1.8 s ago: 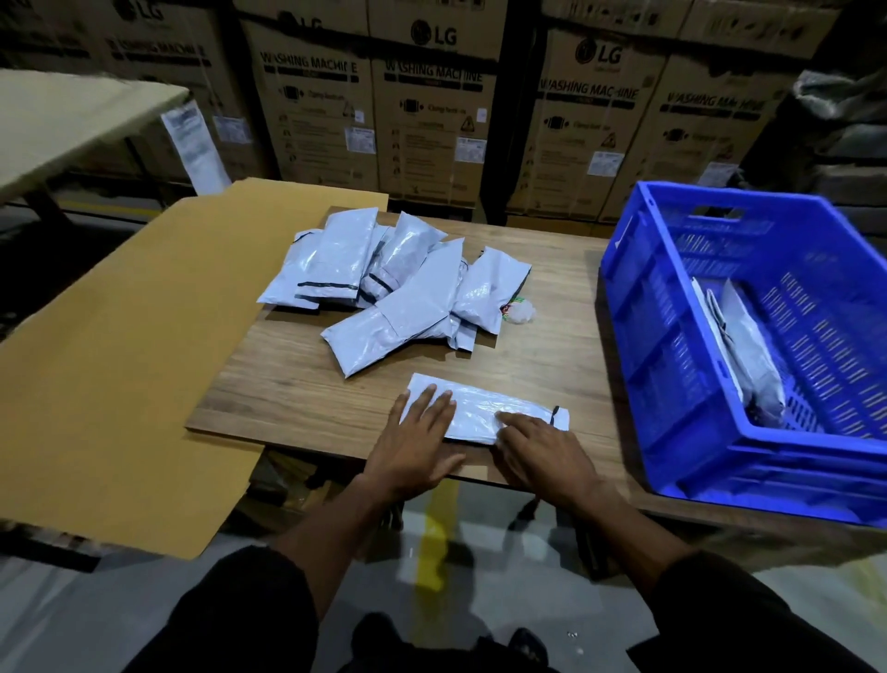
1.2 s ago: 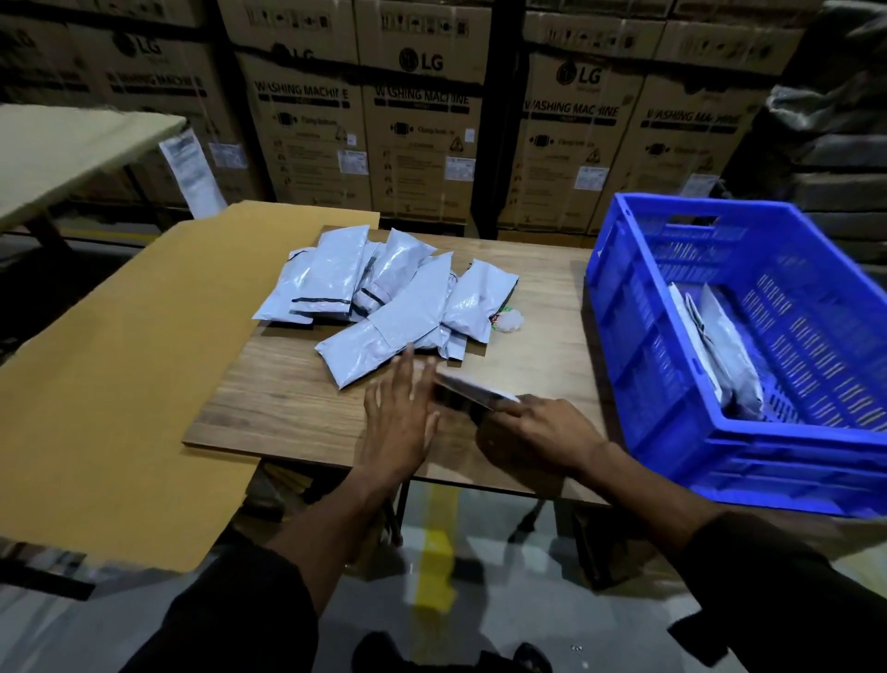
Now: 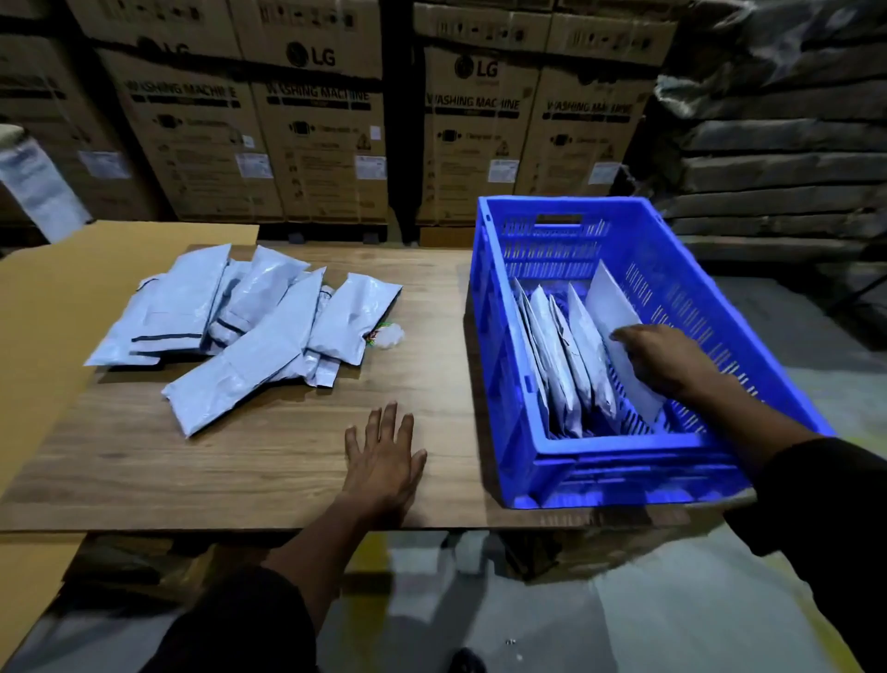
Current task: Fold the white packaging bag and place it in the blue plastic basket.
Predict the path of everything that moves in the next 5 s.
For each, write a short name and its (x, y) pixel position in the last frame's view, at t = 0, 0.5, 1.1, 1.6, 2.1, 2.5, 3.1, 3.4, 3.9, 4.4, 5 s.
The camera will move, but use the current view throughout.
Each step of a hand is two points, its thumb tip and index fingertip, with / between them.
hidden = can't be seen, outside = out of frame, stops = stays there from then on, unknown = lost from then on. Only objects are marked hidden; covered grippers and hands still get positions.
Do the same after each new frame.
white packaging bag: (624, 340) (608, 351) stops
white packaging bag: (216, 389) (216, 389) (216, 389) (217, 381) (246, 408) (317, 458) stops
left hand: (421, 448)/(406, 414) (421, 449)/(406, 413) (325, 463)/(313, 429) (255, 425)/(212, 374) (238, 439)/(230, 401) (312, 487)/(309, 440) (313, 466)/(312, 436) (315, 470)/(313, 435) (319, 472)/(314, 446) (315, 477)/(310, 452) (288, 459)/(296, 449)
right hand: (643, 354)/(622, 343) (610, 358)/(602, 331) (378, 316)/(383, 312) (291, 446)/(307, 447) (308, 434)/(320, 414) (323, 451)/(347, 433) (335, 470)/(346, 437) (334, 473)/(346, 440) (329, 468)/(340, 431) (328, 468)/(338, 431) (318, 465)/(315, 436)

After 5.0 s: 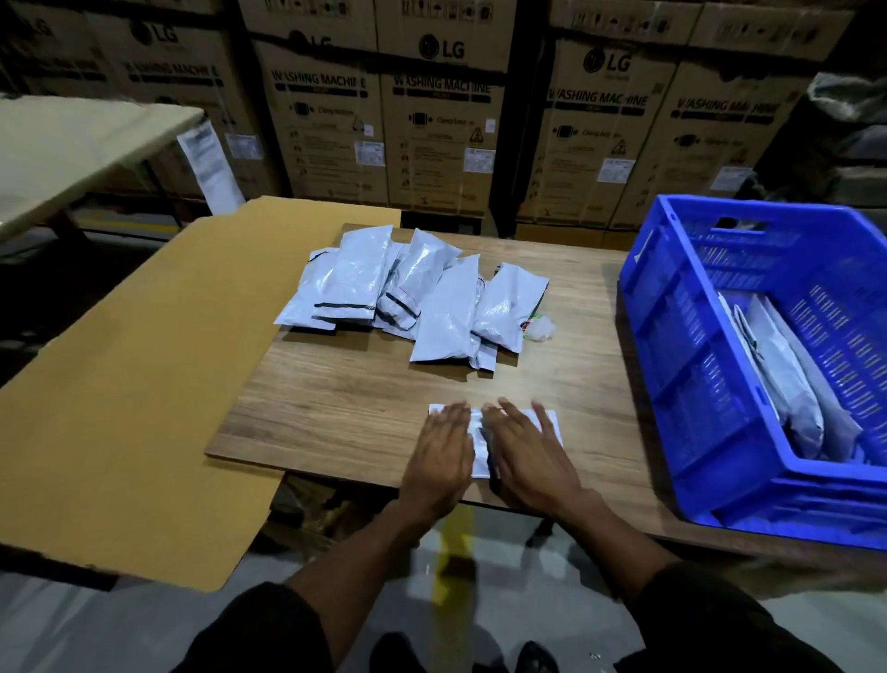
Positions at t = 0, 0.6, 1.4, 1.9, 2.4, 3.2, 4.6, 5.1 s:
white packaging bag: (493, 441) (492, 442) (493, 443) (495, 444) (492, 433) (520, 433) stops
left hand: (469, 434)/(466, 426) (470, 444)/(464, 419) (470, 449)/(461, 424) (467, 446)/(462, 412) (427, 456)/(464, 420) (488, 442)/(482, 418) (504, 447)/(500, 414) (497, 454)/(483, 414)
right hand: (496, 444)/(486, 416) (492, 453)/(499, 422) (501, 461)/(503, 421) (517, 487)/(502, 439) (515, 486)/(480, 474) (524, 423)/(525, 403) (522, 449)/(525, 409) (525, 453)/(534, 408)

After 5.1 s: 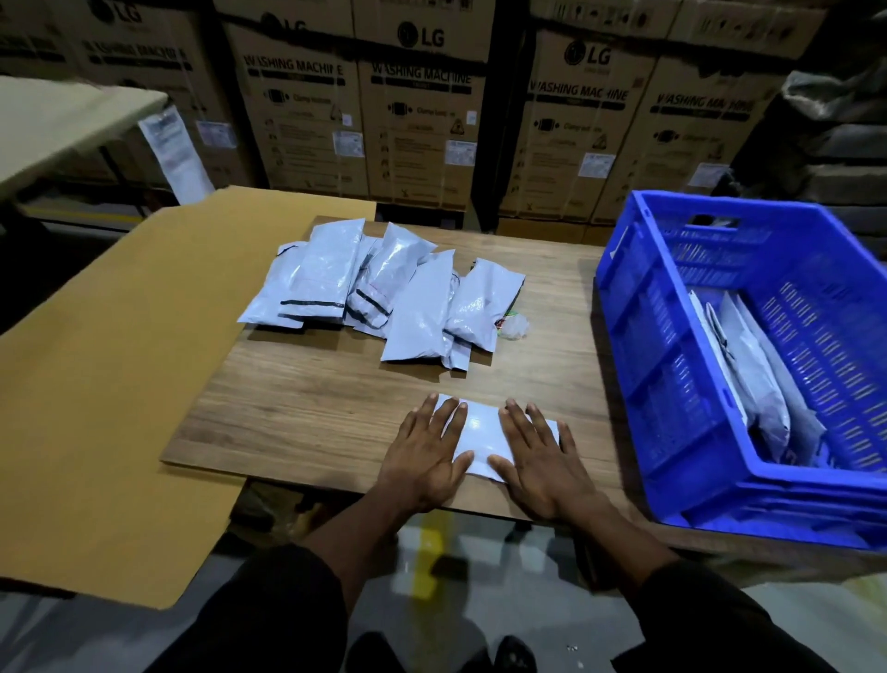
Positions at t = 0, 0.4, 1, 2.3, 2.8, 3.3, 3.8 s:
white packaging bag: (491, 441) (491, 441) (491, 438) (489, 438) (492, 438) (492, 430) (482, 401)
left hand: (468, 456)/(455, 415) (464, 455)/(452, 402) (486, 445)/(475, 409) (447, 448)/(449, 407) (448, 451)/(449, 410) (439, 457)/(466, 406) (457, 414)/(449, 359)
right hand: (496, 454)/(506, 408) (526, 460)/(536, 416) (475, 469)/(481, 417) (510, 453)/(513, 409) (477, 470)/(479, 415) (504, 467)/(502, 449) (504, 453)/(502, 446)

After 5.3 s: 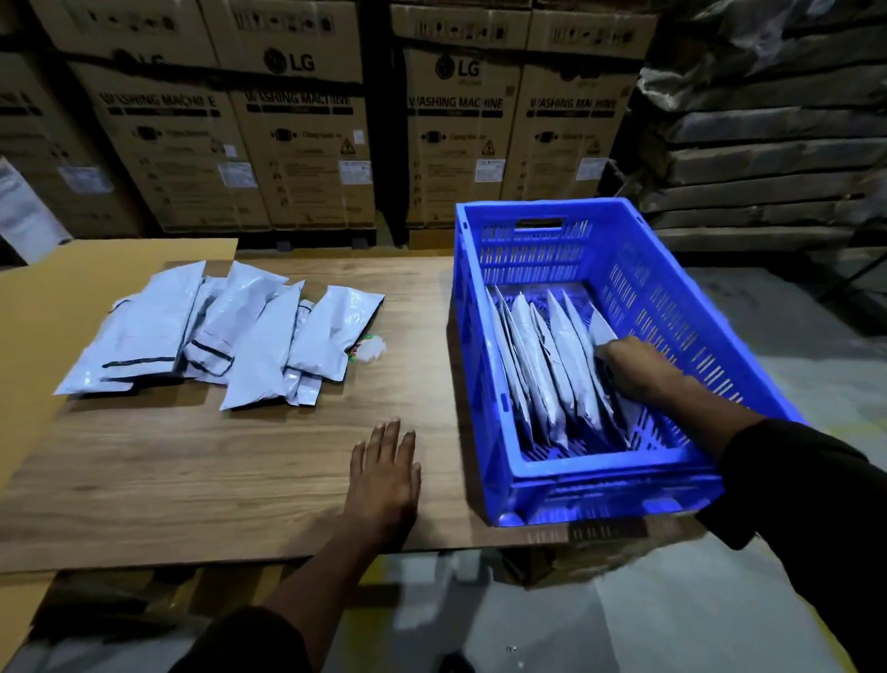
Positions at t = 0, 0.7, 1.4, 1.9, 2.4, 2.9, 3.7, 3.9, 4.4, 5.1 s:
white packaging bag: (614, 364) (582, 368) (587, 362) stops
white packaging bag: (334, 332) (334, 332) (332, 330) (355, 370) (375, 455) (330, 481) (320, 481) (320, 479) (320, 480) (327, 482)
left hand: (413, 466)/(407, 439) (400, 481)/(396, 458) (275, 453)/(270, 430) (275, 455)/(273, 432) (285, 486)/(286, 456) (306, 488)/(307, 462) (320, 493)/(310, 454) (319, 490)/(308, 454) (320, 497)/(315, 459) (288, 501)/(286, 461)
right hand: (618, 370)/(610, 368) (549, 316)/(552, 305) (308, 375)/(295, 334) (342, 437)/(338, 406) (349, 488)/(348, 434) (337, 501)/(344, 464) (333, 490)/(330, 446) (332, 490)/(329, 445) (332, 492)/(330, 449) (303, 509)/(320, 470)

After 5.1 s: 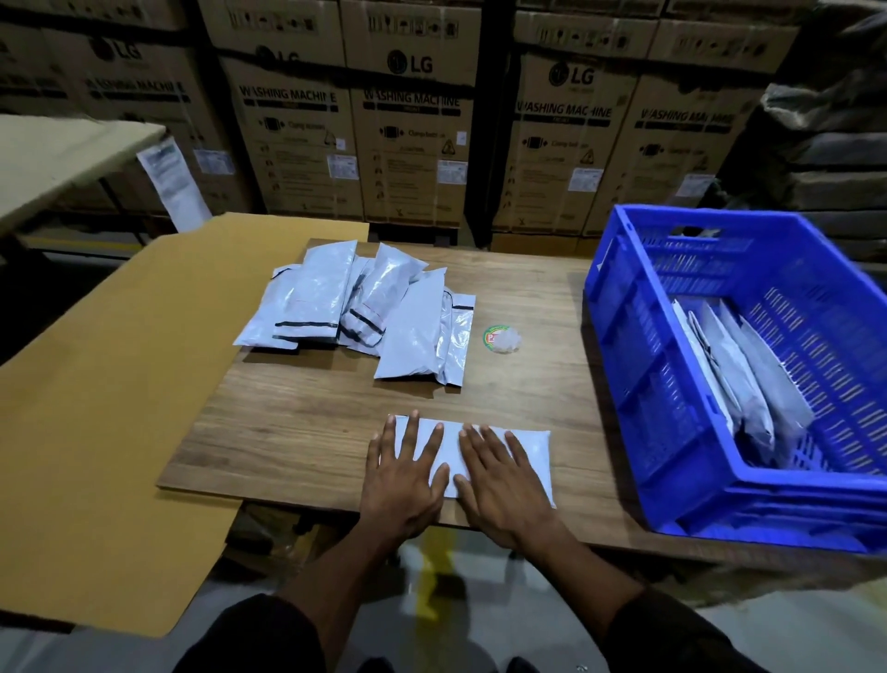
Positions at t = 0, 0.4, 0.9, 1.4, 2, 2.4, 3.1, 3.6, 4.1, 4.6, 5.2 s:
white packaging bag: (468, 461) (471, 461) (462, 460) (465, 460) (462, 459) (463, 461) (462, 462) (452, 444) (434, 435) (465, 453) (459, 460)
left hand: (441, 471)/(435, 434) (444, 468)/(435, 428) (480, 466)/(485, 438) (475, 472)/(463, 440) (465, 430)/(464, 425) (461, 452)/(456, 432) (465, 457)/(453, 432) (466, 485)/(450, 438) (427, 449)/(431, 402) (454, 474)/(448, 438) (483, 451)/(481, 432)
right hand: (461, 481)/(469, 447) (523, 487)/(535, 434) (489, 483)/(491, 450) (488, 488)/(489, 448) (484, 468)/(487, 440) (482, 473)/(484, 445) (476, 490)/(483, 441) (509, 493)/(489, 449) (481, 465)/(476, 465) (527, 433)/(505, 429) (491, 476)/(488, 439)

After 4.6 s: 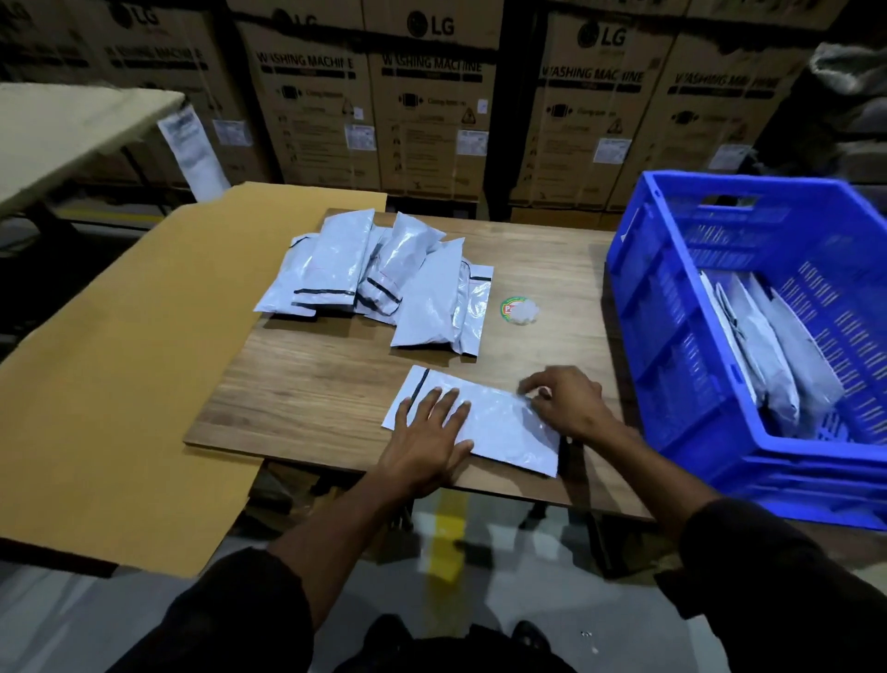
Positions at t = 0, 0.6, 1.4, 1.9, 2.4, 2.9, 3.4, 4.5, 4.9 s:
white packaging bag: (478, 420) (472, 427) (476, 425) (475, 426) (473, 423) (495, 415) (539, 335) (838, 340) (834, 356)
left hand: (467, 440)/(461, 406) (496, 418)/(494, 401) (471, 435)/(459, 392) (456, 432)/(453, 397) (460, 430)/(449, 388) (437, 427)/(466, 404) (472, 423)/(452, 367) (562, 426)/(551, 398) (559, 429)/(546, 404)
right hand: (540, 402)/(518, 398) (503, 443)/(501, 408) (519, 452)/(540, 401) (491, 457)/(498, 405) (536, 467)/(503, 420) (522, 487)/(493, 485) (566, 387)/(539, 357) (832, 361)/(824, 352) (842, 324)/(831, 289)

